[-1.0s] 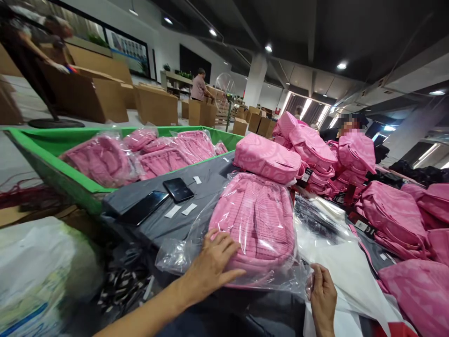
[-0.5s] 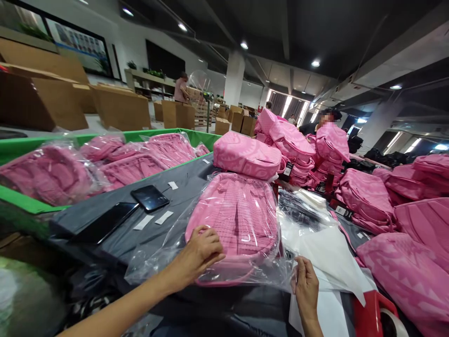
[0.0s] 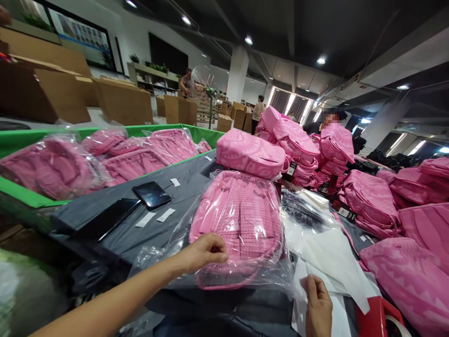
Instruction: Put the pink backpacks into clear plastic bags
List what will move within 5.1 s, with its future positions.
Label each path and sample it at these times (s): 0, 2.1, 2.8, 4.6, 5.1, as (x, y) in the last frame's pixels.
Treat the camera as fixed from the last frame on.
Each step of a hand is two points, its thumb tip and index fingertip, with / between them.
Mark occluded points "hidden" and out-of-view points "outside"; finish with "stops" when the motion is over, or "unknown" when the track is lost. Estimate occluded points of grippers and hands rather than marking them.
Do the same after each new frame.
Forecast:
right hand: (311, 273)/(307, 278) (341, 289)/(336, 288) (251, 254)/(252, 243) unknown

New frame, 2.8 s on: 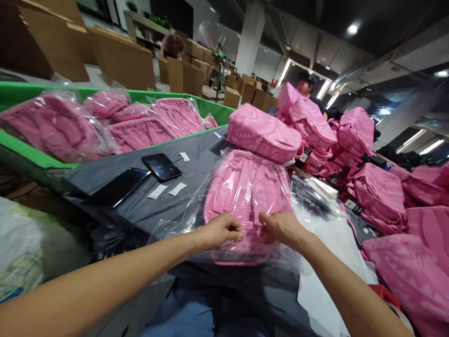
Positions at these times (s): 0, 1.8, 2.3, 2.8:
pink backpack: (248, 201) (249, 211) stops
strip of clear tape: hidden hidden outside (305, 315)

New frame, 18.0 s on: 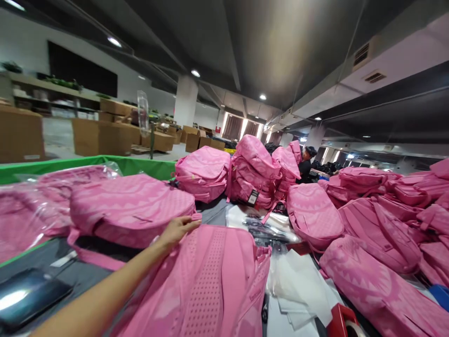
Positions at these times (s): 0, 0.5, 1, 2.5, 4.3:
pink backpack: (207, 286) (200, 283) (197, 275) (202, 287) (203, 288)
left hand: (202, 224)/(196, 230) (233, 248)/(238, 242) (243, 254)/(252, 253) outside (211, 279)/(212, 258)

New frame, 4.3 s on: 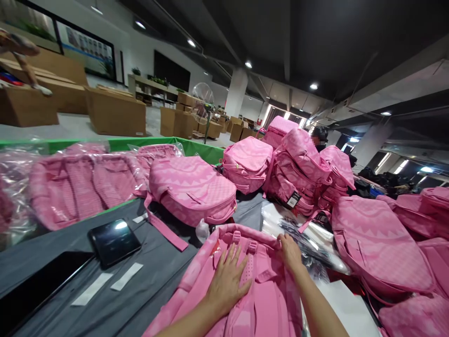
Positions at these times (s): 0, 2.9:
right hand: (283, 251)/(279, 242) (244, 242)/(240, 238)

